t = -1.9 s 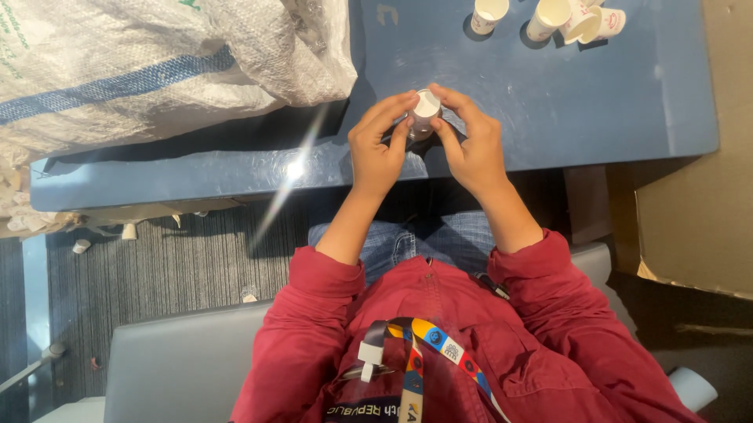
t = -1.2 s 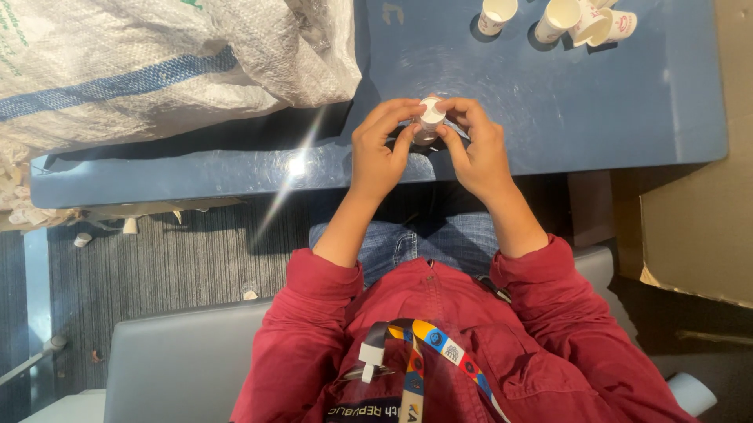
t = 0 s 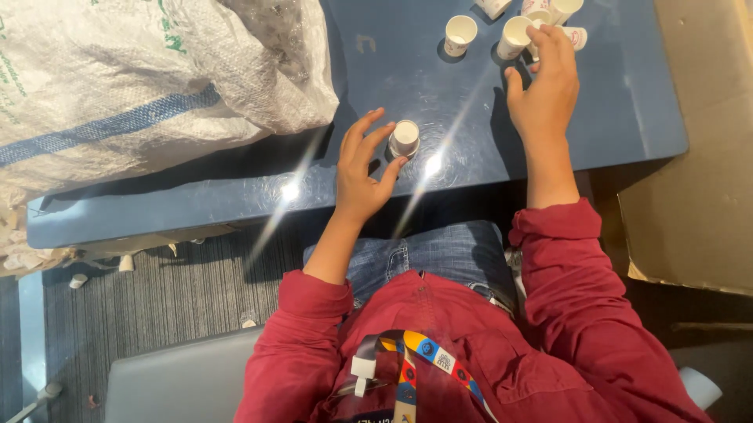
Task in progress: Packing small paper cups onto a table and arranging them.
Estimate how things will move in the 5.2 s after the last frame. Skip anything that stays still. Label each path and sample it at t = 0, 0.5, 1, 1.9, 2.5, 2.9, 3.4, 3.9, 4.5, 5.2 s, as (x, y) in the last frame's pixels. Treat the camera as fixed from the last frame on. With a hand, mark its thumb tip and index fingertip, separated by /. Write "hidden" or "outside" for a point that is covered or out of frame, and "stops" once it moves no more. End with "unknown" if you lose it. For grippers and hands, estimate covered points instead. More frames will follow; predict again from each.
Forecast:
stack of white paper cups: (404, 139) (404, 139) (404, 139) (404, 139) (404, 139) (404, 139) (404, 139) (402, 132) (411, 119) (415, 128)
white paper cup with red print: (514, 38) (507, 53) (487, 126) (472, 156) (423, 154) (405, 120) (406, 121) (403, 126) (417, 110) (423, 119)
white paper cup with red print: hidden (524, 49) (502, 115) (522, 79) stops
left hand: (404, 159)/(392, 127) (406, 175)/(401, 176) (485, 139)/(482, 111) (465, 174)/(464, 126) (418, 160)/(412, 140) (398, 124)/(397, 101) (398, 123)/(402, 103) (393, 130)/(398, 116) (405, 147)/(396, 107) (402, 143)/(400, 121)
right hand: (511, 74)/(528, 33) (515, 67)/(525, 66) (511, 125)/(511, 121) (517, 116)/(525, 105) (439, 162)/(440, 132) (420, 131)/(416, 112) (418, 132)/(416, 115) (414, 136)/(412, 123) (415, 140)/(430, 99) (425, 139)/(439, 114)

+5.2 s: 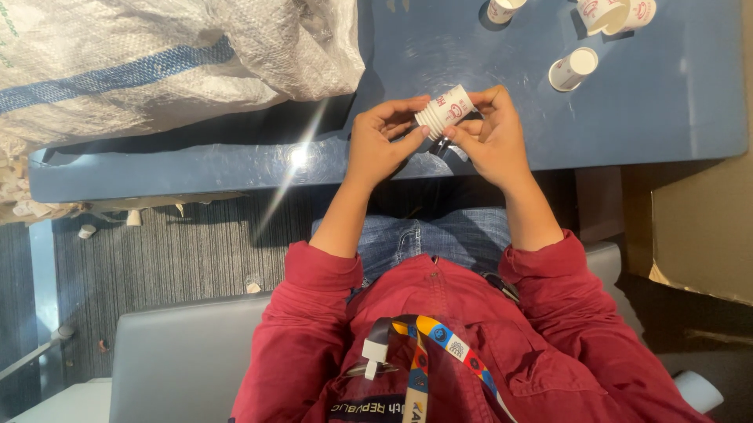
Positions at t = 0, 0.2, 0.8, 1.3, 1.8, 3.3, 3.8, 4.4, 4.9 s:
white paper cup with red print: (452, 106) (455, 104) (454, 105) (453, 106) (453, 106) (450, 109) (444, 108) (437, 116) (439, 116)
left hand: (425, 129)/(425, 104) (424, 131)/(426, 103) (427, 132)/(426, 106) (427, 129)/(427, 106) (426, 131)/(427, 106) (428, 127)/(423, 112) (429, 130)/(422, 105) (429, 138)/(425, 108) (423, 146)/(422, 100)
right hand: (449, 127)/(467, 101) (451, 126)/(469, 100) (450, 128)/(469, 102) (450, 128)/(469, 102) (449, 129)/(470, 103) (444, 131)/(467, 104) (445, 135)/(456, 97) (440, 134)/(445, 95) (439, 144)/(456, 95)

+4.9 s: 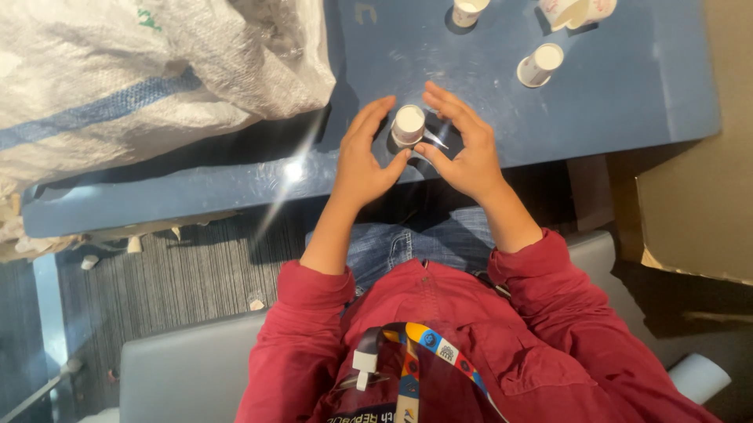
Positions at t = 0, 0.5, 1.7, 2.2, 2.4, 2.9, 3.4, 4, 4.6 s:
white paper cup with red print: (539, 65) (524, 77) (431, 116) (411, 110) (420, 107) (414, 111) (410, 124) stops
white paper cup with red print: (468, 11) (468, 11) (468, 11) (468, 11) (468, 11) (468, 11) (468, 11) (468, 11) (465, 56)
left hand: (401, 149)/(394, 103) (425, 145)/(428, 129) (413, 139)/(407, 103) (423, 131)/(402, 97) (410, 123)/(398, 99) (398, 122)/(401, 91) (396, 134)/(403, 102) (413, 151)/(385, 95) (392, 145)/(367, 103)
right hand: (416, 146)/(427, 96) (506, 87)/(534, 59) (431, 134)/(442, 86) (438, 109)/(442, 96) (433, 119)/(437, 88) (427, 123)/(434, 95) (423, 133)/(425, 110) (458, 107)/(457, 77) (481, 67)/(462, 78)

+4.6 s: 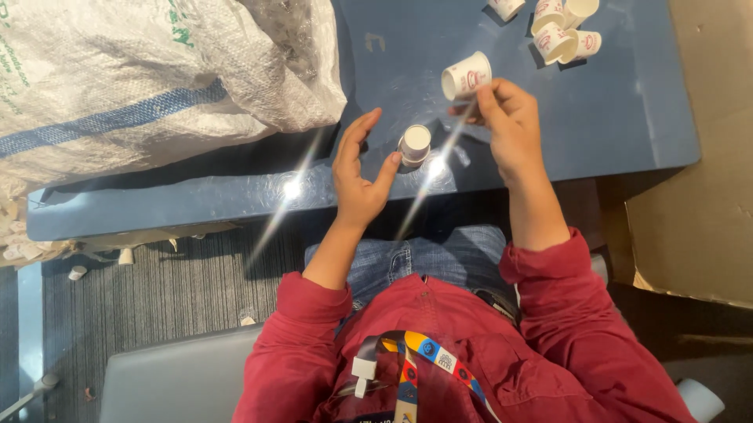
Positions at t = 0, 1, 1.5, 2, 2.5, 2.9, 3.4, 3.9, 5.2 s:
white paper cup with red print: (467, 76) (425, 149) (421, 124) (418, 131) (419, 131) (419, 131) (419, 131) hidden hidden
white paper cup with red print: (584, 45) (584, 45) (584, 45) (584, 45) (584, 45) (592, 42) (561, 83) (440, 135) (427, 121)
left hand: (397, 155)/(375, 115) (424, 161)/(431, 138) (408, 130)/(413, 108) (405, 137)/(411, 118) (414, 147)/(407, 111) (428, 159)/(398, 97) (429, 158)/(401, 95) (439, 149)/(435, 112) (417, 133)/(412, 105)
right hand: (482, 86)/(464, 96) (440, 151)/(438, 122) (429, 135)/(431, 115) (426, 141)/(427, 123) (432, 140)/(434, 107) (570, 60)/(607, 15) (528, 103)/(596, 63) (441, 159)/(477, 112) (436, 131)/(430, 112)

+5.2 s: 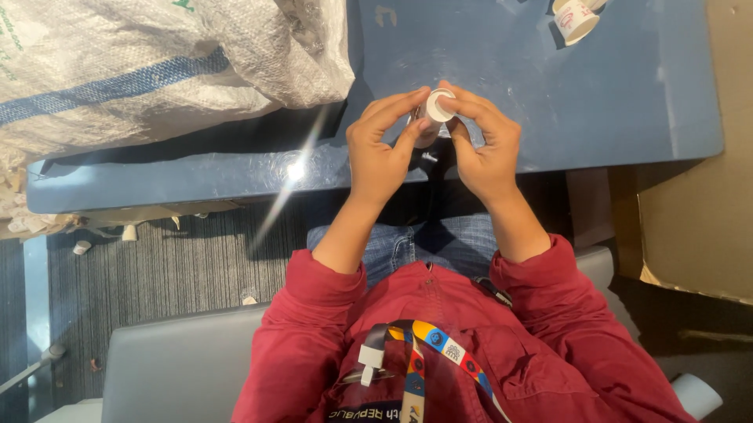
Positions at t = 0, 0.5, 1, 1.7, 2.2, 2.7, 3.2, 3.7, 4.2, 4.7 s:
white paper cup with red print: (575, 21) (575, 21) (575, 21) (589, 22) (492, 93) (423, 118) (437, 110) (439, 106) (442, 107) (441, 111)
left hand: (427, 120)/(424, 90) (419, 117)/(421, 97) (418, 129)/(421, 109) (430, 141)/(429, 106) (410, 129)/(403, 112) (432, 135)/(419, 109) (430, 118)/(422, 86) (425, 115)/(427, 93) (430, 108)/(435, 86) (432, 120)/(434, 103)
right hand: (446, 119)/(441, 99) (429, 128)/(443, 99) (430, 134)/(435, 112) (544, 49)/(572, 21) (501, 111)/(519, 80) (437, 147)/(454, 117) (463, 123)/(450, 92) (444, 121)/(461, 76) (446, 120)/(461, 85) (451, 123)/(451, 90)

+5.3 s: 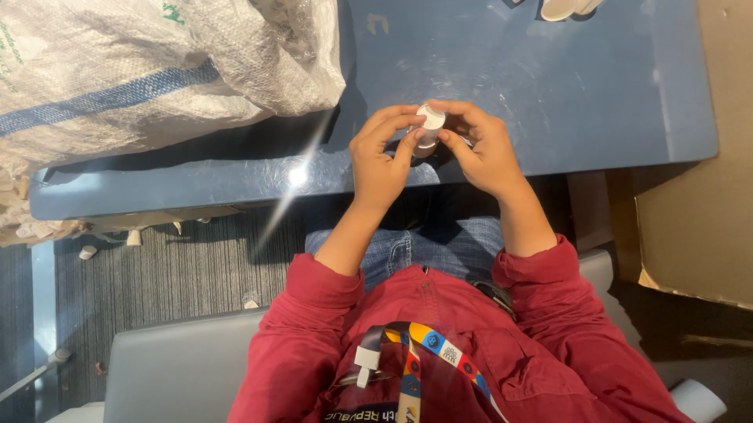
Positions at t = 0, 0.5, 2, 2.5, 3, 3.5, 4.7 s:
white paper cup with red print: (558, 8) (558, 8) (506, 125) (443, 156) (425, 130) (422, 114) (416, 122)
left hand: (421, 130)/(422, 118) (416, 144)/(416, 111) (422, 150)/(418, 126) (442, 171)/(440, 131) (418, 141)/(412, 106) (412, 123)/(407, 99) (406, 134)/(407, 107)
right hand: (440, 131)/(436, 101) (427, 143)/(432, 111) (504, 123)/(515, 110) (470, 162)/(475, 167) (451, 135)/(458, 115) (439, 123)/(446, 88) (428, 136)/(429, 106)

